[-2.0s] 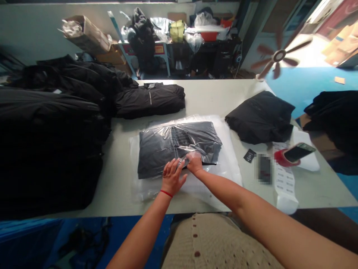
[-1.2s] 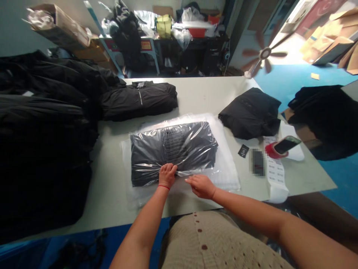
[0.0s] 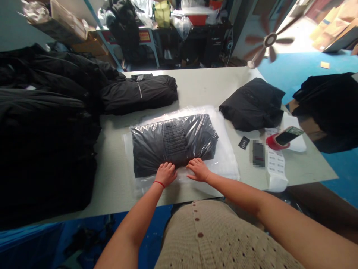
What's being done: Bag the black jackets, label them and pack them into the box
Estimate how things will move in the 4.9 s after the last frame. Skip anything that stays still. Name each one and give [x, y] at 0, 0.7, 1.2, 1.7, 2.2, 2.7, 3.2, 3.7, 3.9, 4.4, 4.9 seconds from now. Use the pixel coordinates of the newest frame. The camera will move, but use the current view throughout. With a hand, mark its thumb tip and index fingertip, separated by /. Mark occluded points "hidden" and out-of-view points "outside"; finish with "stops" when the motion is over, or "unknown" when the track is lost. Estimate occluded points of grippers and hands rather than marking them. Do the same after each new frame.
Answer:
right hand: [187, 176]/[187, 168] [190, 174]/[190, 173] [188, 164]/[190, 164] [188, 164]/[190, 165] [211, 162]/[212, 163] [226, 161]/[225, 162] [222, 152]/[220, 151] [195, 169]/[195, 167] [211, 168]/[210, 166] [216, 163]/[217, 164] [198, 170]/[197, 165]

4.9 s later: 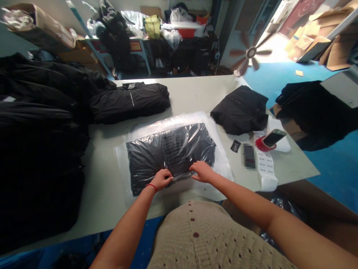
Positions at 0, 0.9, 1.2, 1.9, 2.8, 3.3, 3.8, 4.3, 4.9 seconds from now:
left hand: [173, 178]/[172, 181] [174, 180]/[173, 181] [173, 179]/[173, 177] [181, 183]/[184, 163] [178, 182]/[177, 177] [179, 177]/[176, 178] [179, 180]/[175, 179] [182, 178]/[178, 180] [182, 179]/[178, 180]
right hand: [193, 176]/[192, 171] [179, 183]/[181, 177] [182, 183]/[182, 181] [185, 185]/[186, 186] [185, 184]/[187, 184] [181, 173]/[182, 174] [180, 173]/[182, 174] [180, 179]/[183, 176] [180, 179]/[183, 176]

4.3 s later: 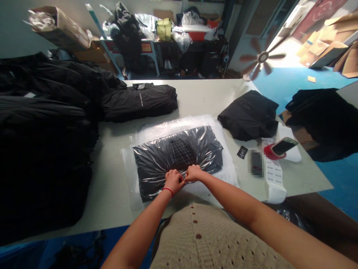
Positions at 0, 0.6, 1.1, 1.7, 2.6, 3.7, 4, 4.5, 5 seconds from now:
left hand: [186, 181]/[182, 182] [186, 182]/[182, 182] [185, 183]/[181, 183] [185, 187]/[183, 185] [186, 178]/[182, 179] [187, 175]/[181, 177] [187, 179]/[185, 175] [148, 192]/[143, 198] [151, 204]/[146, 207]
right hand: [184, 182]/[187, 179] [185, 182]/[187, 179] [188, 185]/[191, 189] [193, 180]/[194, 180] [188, 176]/[192, 174] [205, 168]/[206, 166] [190, 179]/[188, 174] [185, 185]/[184, 181] [184, 196]/[181, 199]

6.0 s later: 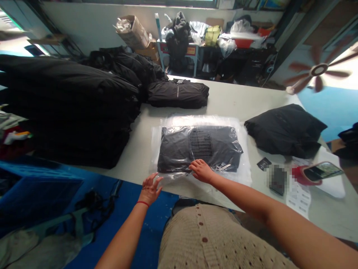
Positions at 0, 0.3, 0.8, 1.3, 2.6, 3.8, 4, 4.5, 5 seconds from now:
left hand: [159, 186]/[162, 179] [158, 185]/[161, 186] [158, 184]/[162, 182] [161, 173]/[159, 174] [161, 172]/[155, 174] [201, 164]/[200, 158] [211, 170]/[214, 162] [217, 170]/[218, 168] [218, 168]/[218, 168]
right hand: [193, 174]/[190, 170] [193, 174]/[190, 174] [189, 178]/[189, 175] [188, 172]/[188, 173] [190, 167]/[196, 157] [229, 171]/[229, 170] [229, 174]/[233, 170] [241, 167]/[233, 170] [258, 187]/[260, 191]

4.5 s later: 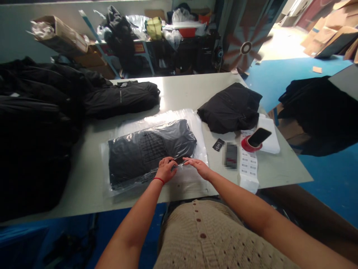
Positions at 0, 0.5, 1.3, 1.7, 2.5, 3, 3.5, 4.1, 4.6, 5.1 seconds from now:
black jacket in clear plastic bag: [151, 152] [152, 153] [152, 153] [155, 151] [154, 149] [154, 150] [151, 148] [142, 129] [156, 150] [155, 149]
left hand: [176, 169]/[177, 166] [176, 167]/[177, 166] [176, 166]/[176, 166] [177, 164]/[176, 165] [173, 162]/[173, 157] [172, 160]/[172, 156] [171, 146]/[169, 142] [117, 150]/[128, 141] [139, 150]/[133, 143] unknown
right hand: [189, 160]/[185, 165] [216, 170]/[220, 173] [204, 165]/[199, 158] [205, 157]/[206, 161] [200, 153]/[202, 154] [196, 152]/[200, 154] [192, 139]/[188, 145] [192, 144]/[188, 146] [180, 146]/[186, 135] [175, 149]/[178, 138]

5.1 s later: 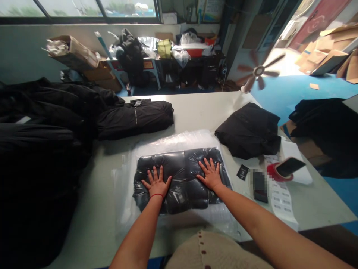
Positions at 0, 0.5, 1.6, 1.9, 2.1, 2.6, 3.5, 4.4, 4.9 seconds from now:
black jacket in clear plastic bag: [180, 180] hidden [180, 179] [178, 177] [177, 178] [177, 178] [171, 168] stops
white strip of label stickers: [281, 196] [281, 196] [281, 196] [281, 196] [281, 196] [281, 196] [278, 195] [275, 188] [278, 188]

